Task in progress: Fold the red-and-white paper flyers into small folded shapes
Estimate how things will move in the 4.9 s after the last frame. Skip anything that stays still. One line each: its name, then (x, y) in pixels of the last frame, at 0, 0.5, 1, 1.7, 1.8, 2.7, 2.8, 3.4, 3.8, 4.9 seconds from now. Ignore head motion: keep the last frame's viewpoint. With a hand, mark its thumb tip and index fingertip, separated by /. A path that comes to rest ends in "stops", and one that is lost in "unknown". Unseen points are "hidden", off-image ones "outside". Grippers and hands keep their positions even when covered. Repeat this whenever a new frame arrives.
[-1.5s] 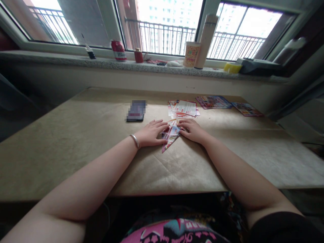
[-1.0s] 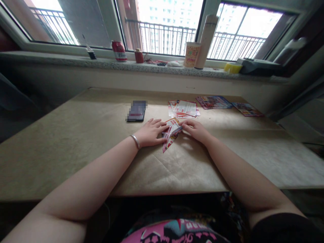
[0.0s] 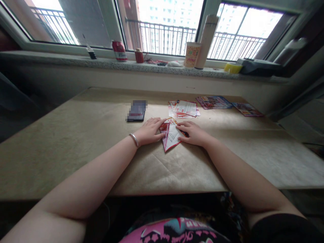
red-and-white paper flyer: (171, 134) (171, 131) (173, 129) (173, 124) (172, 123) (172, 123) (172, 123) (171, 121) (171, 124) (169, 122)
left hand: (166, 134)/(167, 121) (161, 127)/(163, 125) (156, 131)/(161, 131) (156, 128)/(154, 130) (155, 127)/(153, 129) (158, 124)/(153, 126) (158, 125)/(153, 125) (157, 123)/(156, 122) (163, 132)/(168, 132) (165, 129)/(160, 135)
right hand: (179, 139)/(174, 128) (180, 135)/(178, 125) (187, 133)/(180, 131) (191, 130)/(187, 131) (192, 129)/(189, 130) (184, 126)/(190, 130) (184, 126)/(191, 130) (186, 128)/(188, 128) (184, 132)/(183, 133) (182, 133)/(181, 134)

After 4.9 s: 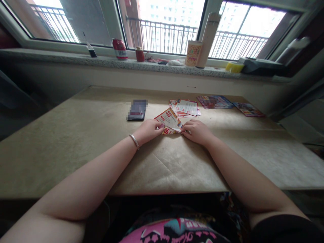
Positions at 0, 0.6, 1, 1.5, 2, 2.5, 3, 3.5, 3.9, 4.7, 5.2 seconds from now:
left hand: (165, 128)/(161, 134) (166, 130)/(165, 132) (166, 129)/(162, 132) (162, 129)/(160, 130) (161, 127)/(159, 129) (159, 126)/(158, 128) (159, 126)/(158, 128) (166, 131)/(168, 130) (166, 131)/(168, 130) (171, 134)/(172, 130) (174, 138)/(176, 130)
right hand: (182, 133)/(181, 134) (179, 135)/(179, 135) (181, 134)/(180, 135) (180, 132)/(176, 130) (179, 133)/(175, 132) (178, 133)/(175, 134) (178, 133)/(174, 133) (179, 131)/(176, 131) (180, 130)/(176, 131) (183, 130)/(179, 131) (184, 130)/(180, 131)

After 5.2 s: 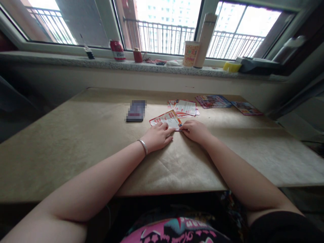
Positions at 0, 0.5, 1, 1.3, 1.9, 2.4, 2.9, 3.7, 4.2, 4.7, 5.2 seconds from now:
left hand: (173, 138)/(175, 130) (173, 139)/(175, 131) (173, 139)/(175, 131) (173, 139)/(175, 130) (174, 139)/(175, 130) (173, 140)/(177, 130) (172, 139)/(175, 133) (162, 133)/(159, 137) (153, 134)/(153, 137) (162, 131)/(160, 129) (167, 134)/(163, 133)
right hand: (183, 130)/(179, 131) (184, 132)/(178, 131) (188, 131)/(184, 132) (192, 131)/(188, 132) (186, 128)/(181, 128) (183, 132)/(177, 133) (182, 132)/(178, 133) (183, 132)/(178, 133) (183, 132)/(179, 133) (181, 132)/(180, 132) (178, 132)/(176, 133)

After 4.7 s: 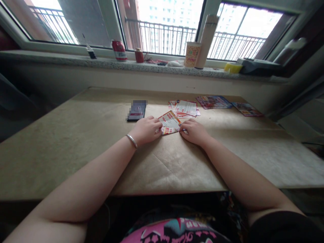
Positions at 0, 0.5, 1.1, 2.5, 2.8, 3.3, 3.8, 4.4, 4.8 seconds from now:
red-and-white paper flyer: (169, 123) (170, 122) (172, 123) (173, 124) (173, 125) (173, 123) (174, 122) (174, 125) (174, 128)
left hand: (162, 131)/(160, 129) (168, 134)/(164, 133) (171, 130)/(168, 131) (169, 128)/(167, 129) (173, 130)/(169, 132) (167, 126)/(163, 127) (162, 125)/(160, 125) (166, 134)/(169, 133) (164, 137)/(167, 137)
right hand: (182, 132)/(180, 133) (178, 132)/(177, 133) (176, 131)/(175, 133) (178, 129)/(178, 131) (175, 131)/(175, 133) (184, 127)/(184, 129) (186, 128)/(187, 130) (183, 129)/(180, 128) (187, 127)/(179, 123)

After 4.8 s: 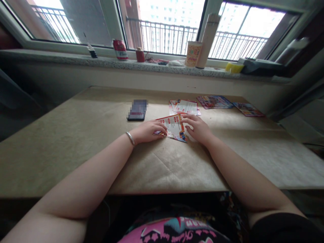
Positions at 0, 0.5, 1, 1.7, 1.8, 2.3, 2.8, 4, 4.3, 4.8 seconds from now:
left hand: (164, 137)/(167, 136) (163, 130)/(169, 136) (167, 136)/(172, 134) (167, 135)/(166, 133) (168, 137)/(168, 132) (173, 141)/(171, 127) (166, 133)/(168, 128) (169, 135)/(169, 136) (169, 134)/(169, 136) (169, 134)/(172, 134)
right hand: (187, 126)/(180, 123) (187, 125)/(184, 113) (187, 128)/(180, 118) (189, 127)/(182, 118) (189, 127)/(182, 118) (186, 126)/(181, 126) (184, 128)/(181, 128) (184, 133)/(183, 133) (182, 131)/(182, 132) (178, 131)/(183, 134)

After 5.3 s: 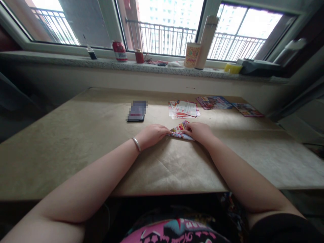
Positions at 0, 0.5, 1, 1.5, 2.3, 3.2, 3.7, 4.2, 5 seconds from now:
left hand: (167, 134)/(172, 135) (169, 135)/(172, 134) (170, 136)/(172, 135) (166, 135)/(169, 137) (166, 135)/(171, 136) (170, 140)/(175, 136) (169, 138)/(172, 136) stops
right hand: (183, 131)/(188, 132) (176, 133)/(179, 134) stops

